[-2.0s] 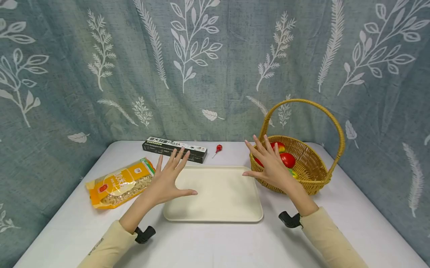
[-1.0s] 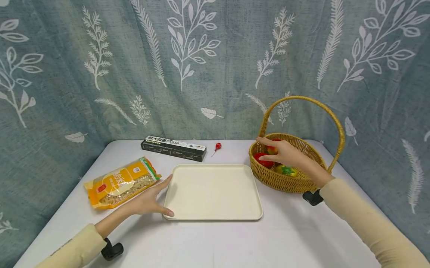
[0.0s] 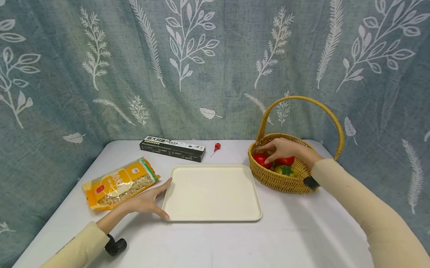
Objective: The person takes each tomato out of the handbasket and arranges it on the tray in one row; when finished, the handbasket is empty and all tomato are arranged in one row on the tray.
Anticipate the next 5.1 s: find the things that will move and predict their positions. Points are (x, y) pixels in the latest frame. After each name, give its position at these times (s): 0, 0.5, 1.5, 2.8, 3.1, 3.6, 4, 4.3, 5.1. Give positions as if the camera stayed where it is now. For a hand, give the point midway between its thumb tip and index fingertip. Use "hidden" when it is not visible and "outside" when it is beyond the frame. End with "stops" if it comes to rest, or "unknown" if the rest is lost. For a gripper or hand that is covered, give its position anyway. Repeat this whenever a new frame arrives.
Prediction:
red and yellow tomato: (262, 162) (262, 161) (264, 158) (264, 150) (260, 152) (245, 156) (232, 164) (224, 166) (197, 174)
right hand: (264, 155) (262, 157) (266, 154) (268, 147) (265, 148) (252, 153) (241, 161) (233, 163) (205, 170)

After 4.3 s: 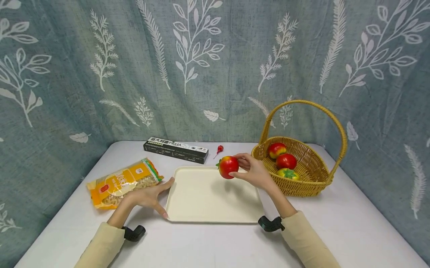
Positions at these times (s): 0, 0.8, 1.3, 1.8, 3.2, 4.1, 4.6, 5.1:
red and yellow tomato: (228, 167) (202, 175) (192, 179) (192, 183) (205, 188) (190, 185) (187, 184) (186, 184)
right hand: (236, 165) (209, 171) (200, 175) (200, 178) (214, 184) (201, 181) stops

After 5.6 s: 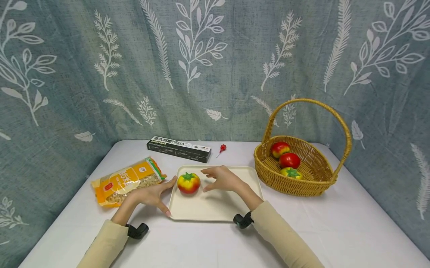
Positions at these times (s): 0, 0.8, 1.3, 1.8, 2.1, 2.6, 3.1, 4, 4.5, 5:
right hand: (208, 179) (222, 176) (235, 171) (252, 168) (261, 166) (277, 162) (286, 160) (288, 169) (291, 170) (289, 164)

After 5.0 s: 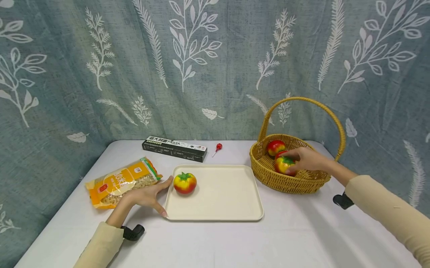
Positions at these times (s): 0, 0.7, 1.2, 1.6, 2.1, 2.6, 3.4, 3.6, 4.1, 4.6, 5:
red and yellow tomato: (286, 166) (283, 155) (279, 152) (273, 154) (265, 155) (257, 157) (238, 162) (233, 166) (223, 174) (216, 179) (211, 182)
right hand: (285, 163) (283, 151) (279, 148) (274, 150) (267, 149) (259, 151) (240, 157) (235, 160) (225, 168) (218, 174) (214, 176)

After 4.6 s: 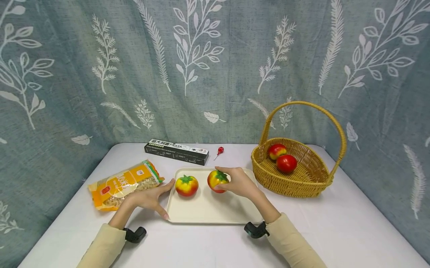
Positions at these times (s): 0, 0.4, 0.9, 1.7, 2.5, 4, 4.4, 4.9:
red and yellow tomato: (218, 181) (213, 184) (211, 186) stops
right hand: (220, 176) (216, 179) (212, 181) (212, 180) (216, 174) (255, 153) (265, 151) (277, 148)

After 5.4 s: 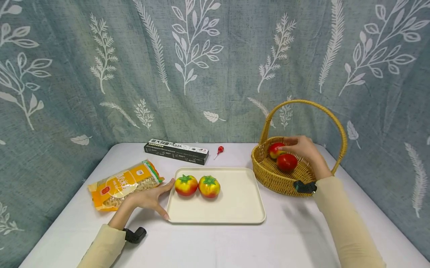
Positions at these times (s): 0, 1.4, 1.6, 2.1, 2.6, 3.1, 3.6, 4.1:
red and yellow tomato: (287, 162) (287, 162) (287, 161) (289, 160) (289, 156) (289, 154) (287, 154) (285, 153)
right hand: (283, 143) (287, 155) (287, 156) (289, 154) (290, 151) stops

